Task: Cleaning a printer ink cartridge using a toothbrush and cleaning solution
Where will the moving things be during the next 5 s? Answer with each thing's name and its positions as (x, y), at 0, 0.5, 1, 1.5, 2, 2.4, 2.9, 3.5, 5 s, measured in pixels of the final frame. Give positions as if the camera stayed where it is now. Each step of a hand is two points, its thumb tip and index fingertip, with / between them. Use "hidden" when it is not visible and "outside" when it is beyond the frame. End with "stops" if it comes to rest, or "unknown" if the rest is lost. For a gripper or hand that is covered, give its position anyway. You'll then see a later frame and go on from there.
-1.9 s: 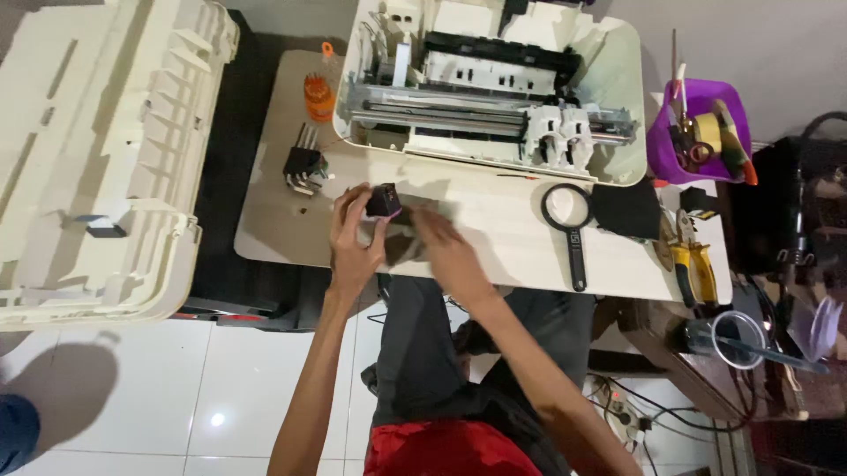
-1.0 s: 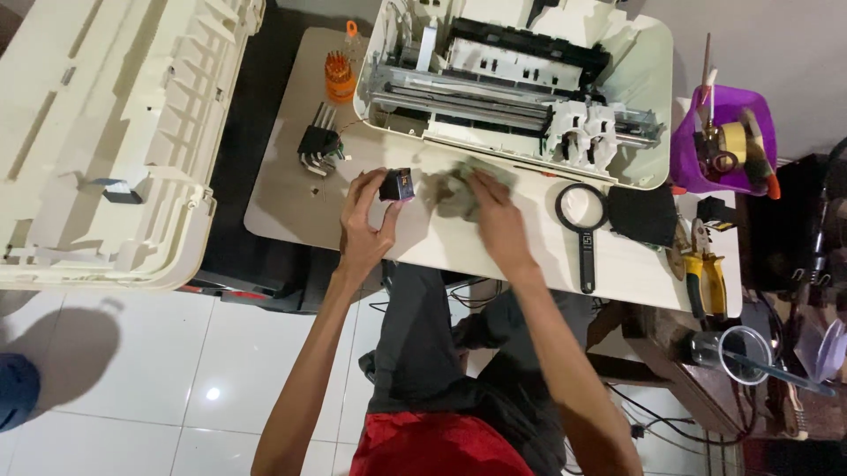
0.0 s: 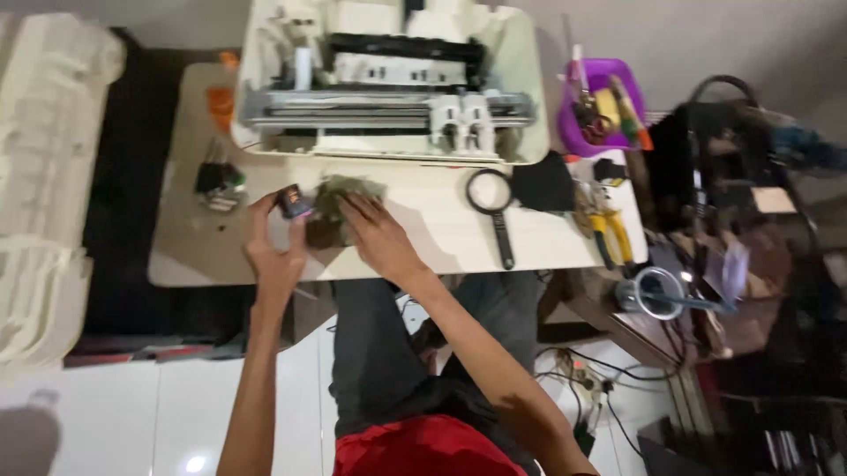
stained green cloth: (341, 206) (344, 209) (344, 209) (341, 198) (361, 220) (339, 219) (342, 247) stops
black ink cartridge: (609, 172) (609, 172) (610, 164) (526, 213) (458, 213) (414, 215) (389, 219) (271, 264) (371, 217)
clear plastic cup: (652, 294) (652, 294) (652, 294) (652, 294) (652, 294) (652, 294) (652, 294) (652, 294) (560, 226)
blue toothbrush: (691, 303) (691, 303) (691, 303) (691, 303) (691, 303) (691, 303) (691, 303) (691, 303) (576, 189)
left hand: (300, 219)/(277, 195) (301, 214)/(282, 198) (298, 218)/(277, 195) (361, 226)/(358, 220) (372, 255)/(367, 251) (405, 252)/(383, 212) (383, 239)/(372, 210) (279, 268)/(260, 246) (375, 224)/(369, 197)
right hand: (348, 226)/(334, 203) (604, 175)/(624, 164) (604, 164)/(617, 155) (520, 225)/(536, 191) (464, 230)/(473, 199) (412, 235)/(421, 195) (393, 229)/(394, 202) (575, 268)/(567, 277) (586, 231)/(582, 248)

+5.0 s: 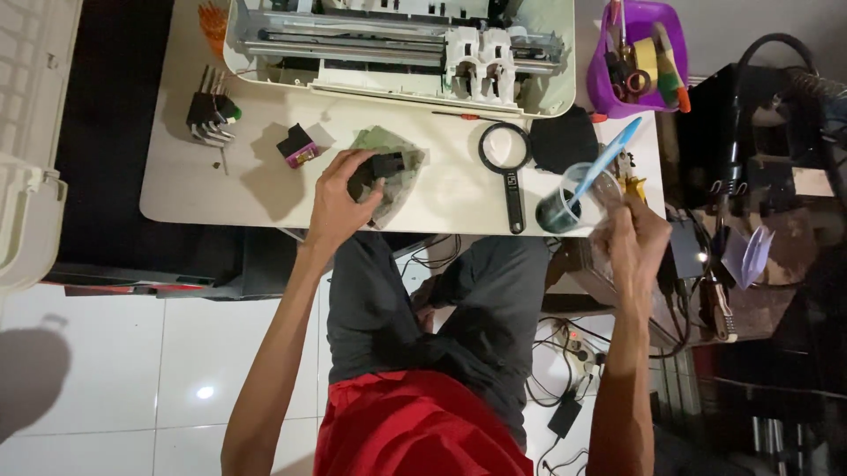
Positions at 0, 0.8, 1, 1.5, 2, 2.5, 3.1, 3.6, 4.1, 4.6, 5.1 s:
stained green cloth: (392, 169) (392, 169) (388, 168) (426, 167) stops
black ink cartridge: (379, 169) (367, 165) (367, 168) (389, 173) (407, 170) (402, 172) stops
clear plastic cup: (580, 200) (569, 183) stops
blue toothbrush: (603, 161) (602, 155) (602, 155) (602, 155) (602, 155) (609, 178) (611, 205) (614, 212) (608, 210) (618, 219) (619, 219)
left hand: (382, 177)/(377, 147) (374, 174)/(363, 147) (372, 177)/(363, 149) (392, 185)/(386, 155) (410, 181)/(408, 153) (404, 181)/(401, 150) (400, 188)/(398, 157) stops
right hand: (607, 208)/(601, 226) (442, 174)/(441, 168) (411, 160)/(424, 151) (466, 188)/(475, 169) (619, 135)/(626, 137) (608, 174)/(611, 184) (629, 221)/(621, 203) (626, 239)/(622, 216) (624, 234)/(620, 214) (637, 232)/(636, 222) (634, 238)/(640, 223)

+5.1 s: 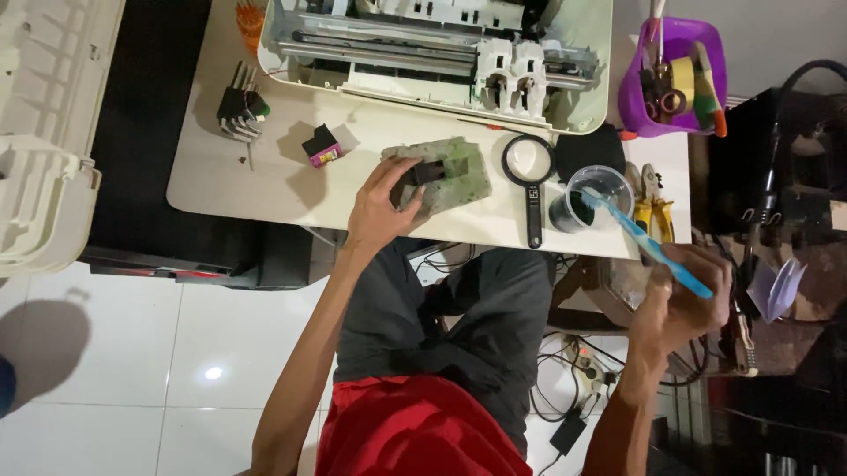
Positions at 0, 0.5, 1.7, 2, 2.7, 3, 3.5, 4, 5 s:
blue toothbrush: (647, 242) (647, 242) (450, 203) (456, 205) (461, 203) (460, 207) (461, 206) (462, 202) (450, 205)
right hand: (663, 263)/(671, 249) (662, 259)/(668, 248) (468, 239)/(462, 215) (462, 235)/(463, 211) (463, 240)/(465, 216) (459, 238)/(465, 218) (459, 237)/(465, 212) (463, 237)/(468, 213) (455, 242)/(456, 219)

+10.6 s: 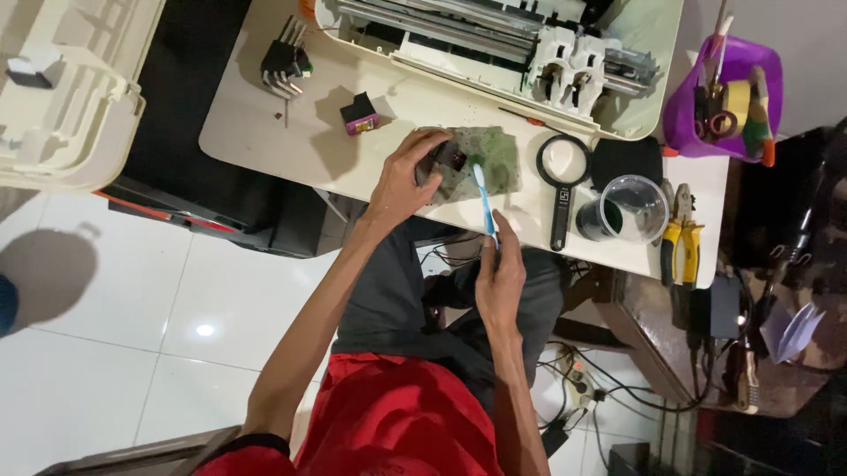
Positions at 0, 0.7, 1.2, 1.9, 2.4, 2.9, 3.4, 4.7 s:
blue toothbrush: (486, 205) (480, 192) (471, 190) (477, 194) stops
right hand: (491, 239)/(499, 210) (475, 226)/(489, 194) (463, 228)/(478, 197) (470, 228)/(485, 198) (469, 232)/(480, 202) (475, 228)/(485, 197) (472, 222)/(486, 188) (473, 227)/(484, 194)

